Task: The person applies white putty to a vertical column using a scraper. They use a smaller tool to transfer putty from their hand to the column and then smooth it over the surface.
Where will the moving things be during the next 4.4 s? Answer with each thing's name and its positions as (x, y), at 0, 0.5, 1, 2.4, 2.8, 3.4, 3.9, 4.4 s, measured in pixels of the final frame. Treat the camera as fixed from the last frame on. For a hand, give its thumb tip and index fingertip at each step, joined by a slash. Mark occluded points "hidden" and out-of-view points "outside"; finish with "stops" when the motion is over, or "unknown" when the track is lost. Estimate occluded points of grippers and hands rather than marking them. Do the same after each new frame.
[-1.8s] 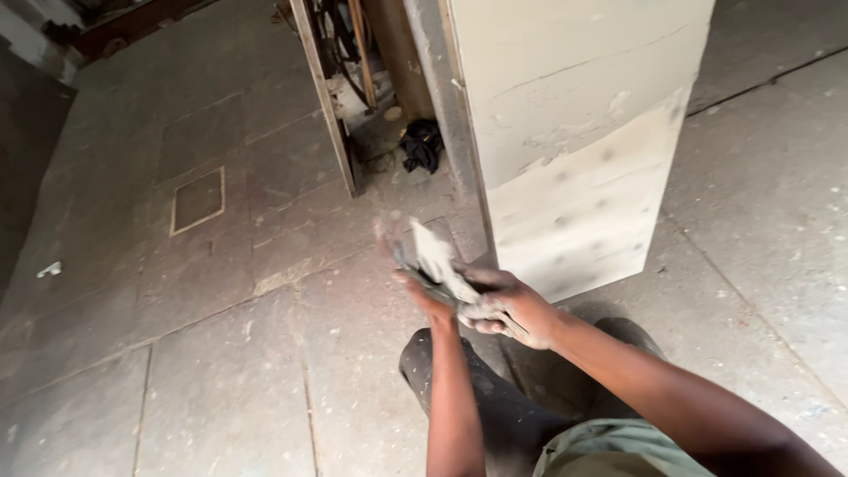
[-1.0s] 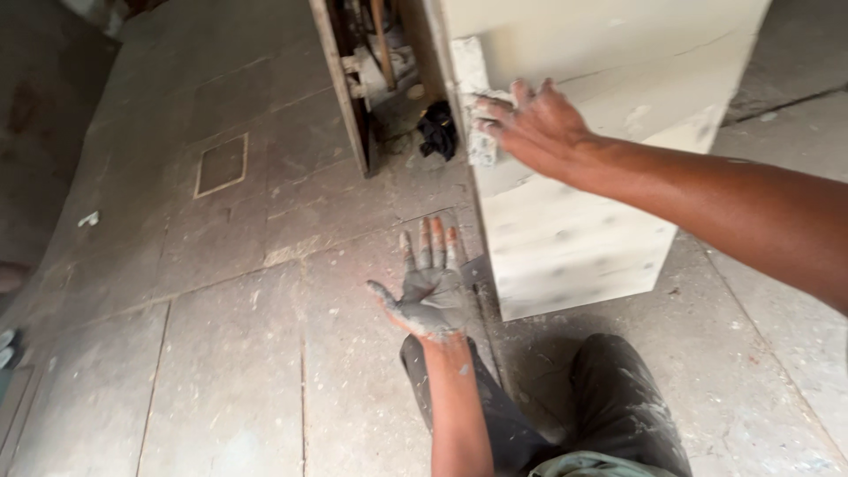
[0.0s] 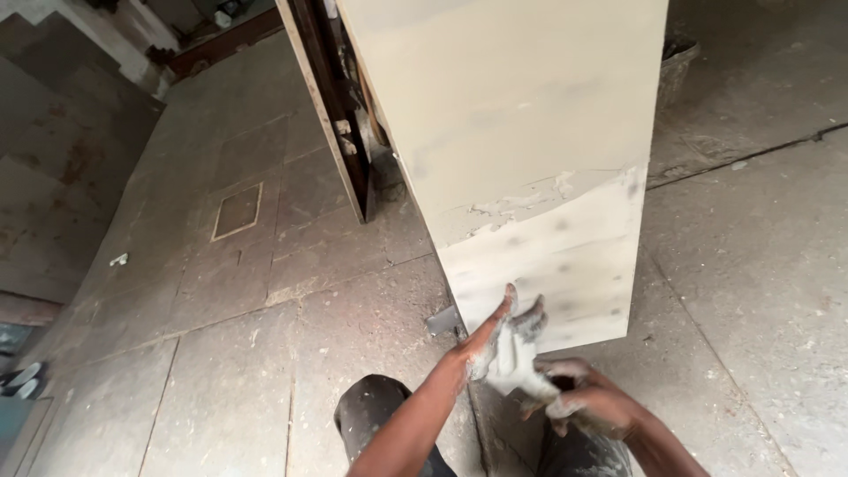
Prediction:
putty-coated metal scraper: (525, 376) (488, 326) (498, 330) (509, 122) (494, 124) (451, 69) (650, 134) (498, 370)
left hand: (500, 289)/(533, 289) (435, 314)/(432, 247) (435, 265)/(479, 243) (349, 329)/(391, 301) (345, 336)/(386, 307) (366, 341)/(403, 312) (399, 314)/(431, 291) (437, 271)/(457, 251)
right hand: (553, 407)/(533, 368) (501, 375)/(495, 323) (521, 373)/(509, 334) (521, 173)/(499, 104) (507, 188)/(483, 124) (495, 83)/(459, 86) (658, 189)/(645, 157) (535, 409)/(519, 356)

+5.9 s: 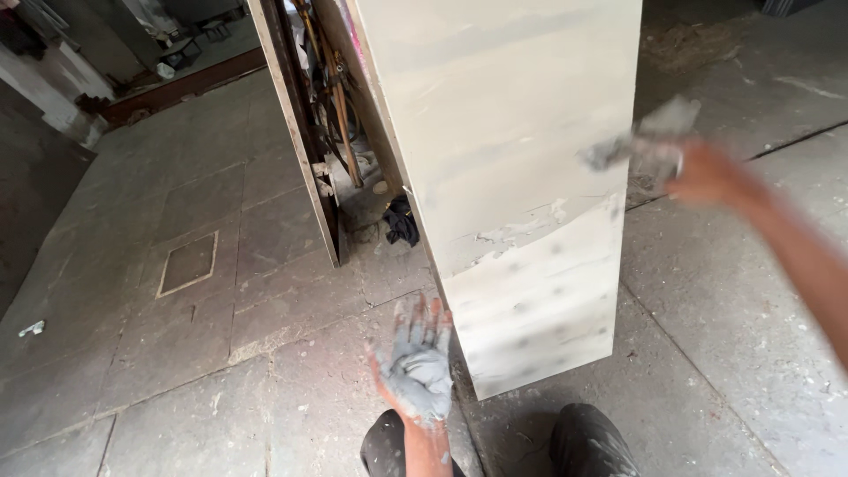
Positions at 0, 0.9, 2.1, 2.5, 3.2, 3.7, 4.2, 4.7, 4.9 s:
putty-coated metal scraper: (643, 146) (548, 173) (436, 129) (656, 62) (526, 393) (481, 362) (416, 131) (636, 85) (630, 174)
left hand: (367, 341)/(403, 300) (390, 331)/(417, 305) (387, 375)/(413, 346) (389, 372)/(415, 344) (465, 307)/(487, 294) (386, 364)/(377, 293) (334, 363)/(371, 298) (337, 374)/(375, 315) (383, 351)/(411, 313)
right hand: (654, 197)/(620, 152) (564, 219)/(534, 168) (495, 139)/(443, 146) (695, 100)/(648, 74) (570, 423)/(541, 383) (500, 398)/(479, 350) (473, 148)/(426, 147) (675, 118)/(643, 94) (645, 222)/(627, 174)

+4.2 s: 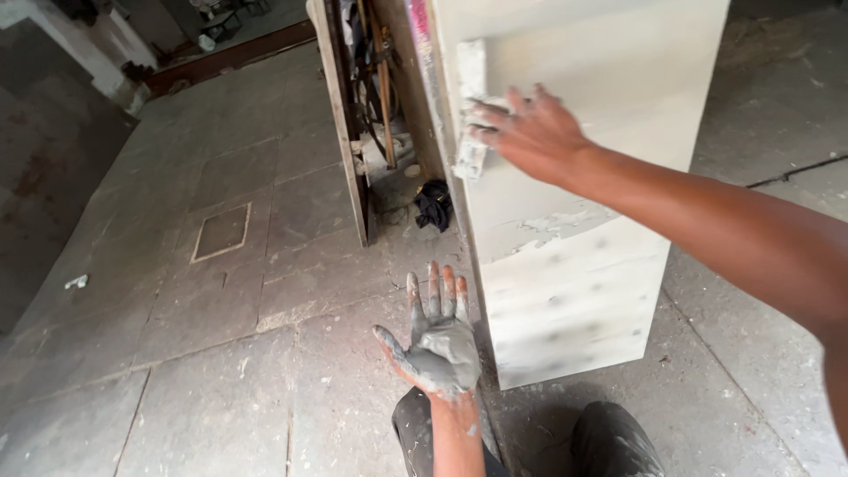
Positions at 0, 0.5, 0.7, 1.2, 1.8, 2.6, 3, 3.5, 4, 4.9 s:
putty-coated metal scraper: (473, 110) (708, 79) (693, 171) (545, 450) (711, 195) (497, 259) (441, 369) (525, 306) (563, 191) (575, 419)
left hand: (373, 333)/(412, 275) (376, 344)/(414, 291) (422, 327)/(448, 294) (499, 313)/(527, 324) (327, 390)/(357, 371) (300, 460)/(328, 422) (388, 366)/(379, 317) (322, 375)/(360, 300) (389, 350)/(413, 298) (548, 333)/(579, 347)
right hand: (529, 131)/(480, 127) (749, 115)/(715, 89) (705, 222)/(689, 171) (580, 459)/(548, 419) (673, 222)/(715, 198) (450, 282)/(499, 257) (461, 421)/(443, 370) (578, 339)/(513, 304) (602, 219)/(568, 200) (621, 461)/(593, 418)

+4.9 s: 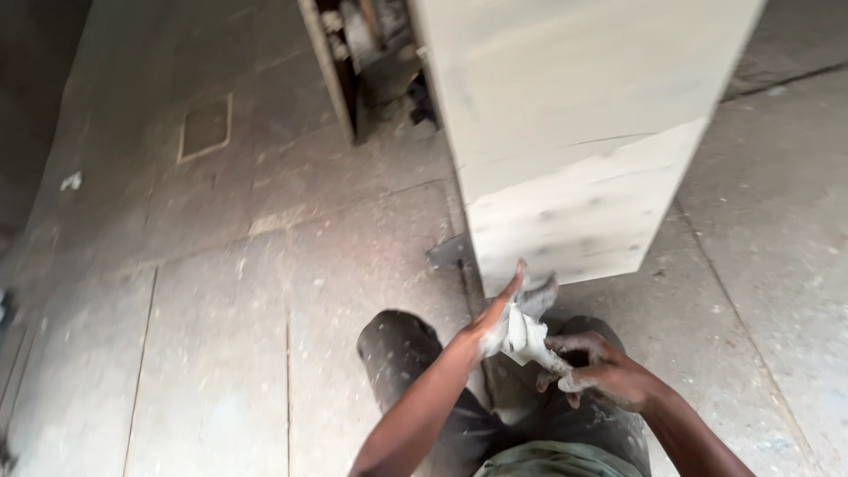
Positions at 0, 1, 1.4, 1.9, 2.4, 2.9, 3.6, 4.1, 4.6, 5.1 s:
putty-coated metal scraper: (533, 344) (463, 197) (463, 125) outside (571, 146) (637, 262) (638, 230) (665, 147) (497, 187) (407, 268)
left hand: (510, 267)/(546, 278) (281, 334)/(321, 271) (311, 307)/(356, 254) (326, 298)/(372, 246) (329, 329)/(386, 279) (450, 280)/(461, 262) (404, 238)/(433, 233) (260, 341)/(293, 314) (259, 410)/(287, 372) (366, 265)/(369, 237)
right hand: (568, 383)/(551, 343) (487, 228)/(480, 216) (483, 115)/(466, 79) (499, 42)/outside (762, 69)/(790, 26) (643, 300)/(632, 284) (628, 272)/(624, 237) (613, 185)/(681, 146) (454, 216)/(508, 196) (423, 310)/(419, 263)

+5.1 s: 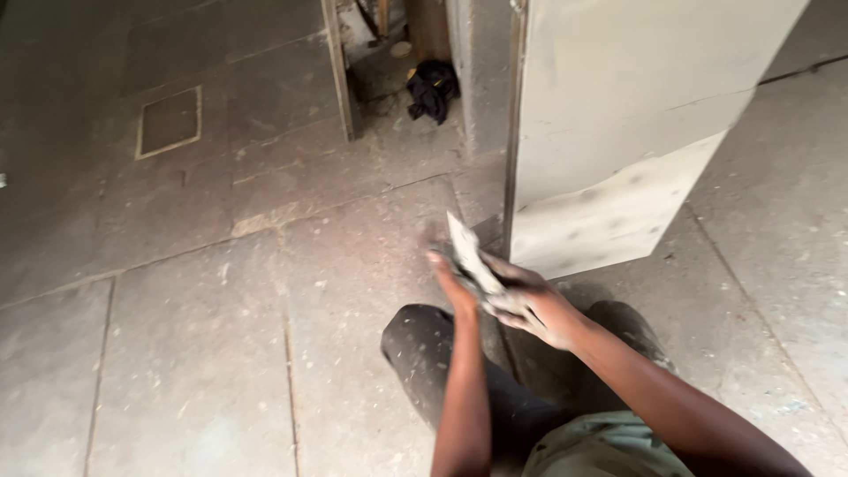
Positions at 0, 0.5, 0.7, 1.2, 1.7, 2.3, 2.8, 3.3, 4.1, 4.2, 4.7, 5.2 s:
putty-coated metal scraper: (473, 261) (557, 258) (529, 125) (643, 104) (708, 204) (603, 314) (559, 322) (568, 359) (642, 162) (605, 179) (505, 196) (495, 251)
left hand: (433, 259)/(421, 231) (414, 278)/(447, 234) (419, 272)/(449, 236) (417, 287)/(442, 261) (479, 272)/(479, 261) (531, 258)/(506, 227) (455, 248)/(486, 216) (520, 251)/(518, 263) (409, 252)/(430, 246) (399, 256)/(417, 245) (382, 262)/(390, 250) (460, 229)/(452, 191)
right hand: (498, 303)/(482, 257) (593, 291)/(551, 251) (584, 157)/(527, 141) (658, 141)/(635, 120) (720, 235)/(701, 192) (640, 362)/(601, 315) (584, 355)/(570, 301) (610, 371)/(585, 345) (606, 198)/(654, 168) (566, 212)/(622, 189) (471, 223)/(516, 206) (518, 291)/(505, 264)

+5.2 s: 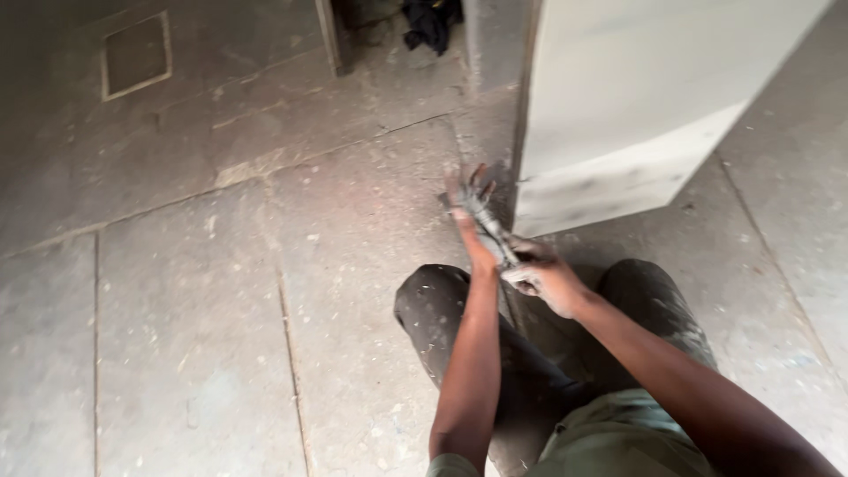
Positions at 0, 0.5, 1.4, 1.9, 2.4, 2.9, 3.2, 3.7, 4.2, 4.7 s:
putty-coated metal scraper: (493, 231) (534, 120) (765, 109) (615, 278) (532, 233) (519, 226) outside (611, 235) (579, 290) (731, 166)
left hand: (456, 216)/(447, 168) (401, 222)/(437, 185) (410, 231)/(439, 207) (577, 244)/(584, 248) (493, 231)/(472, 184) (376, 253)/(411, 203) (388, 241)/(429, 198) (433, 211)/(498, 141) (552, 217)/(569, 244) (453, 208)/(464, 214)
right hand: (516, 274)/(503, 243) (585, 146)/(533, 133) (778, 154)/(746, 123) (648, 312)/(619, 282) (547, 283)/(530, 250) (544, 266)/(534, 253) (552, 28)/outside (671, 267)/(632, 272) (615, 327)/(585, 301) (719, 196)/(716, 184)

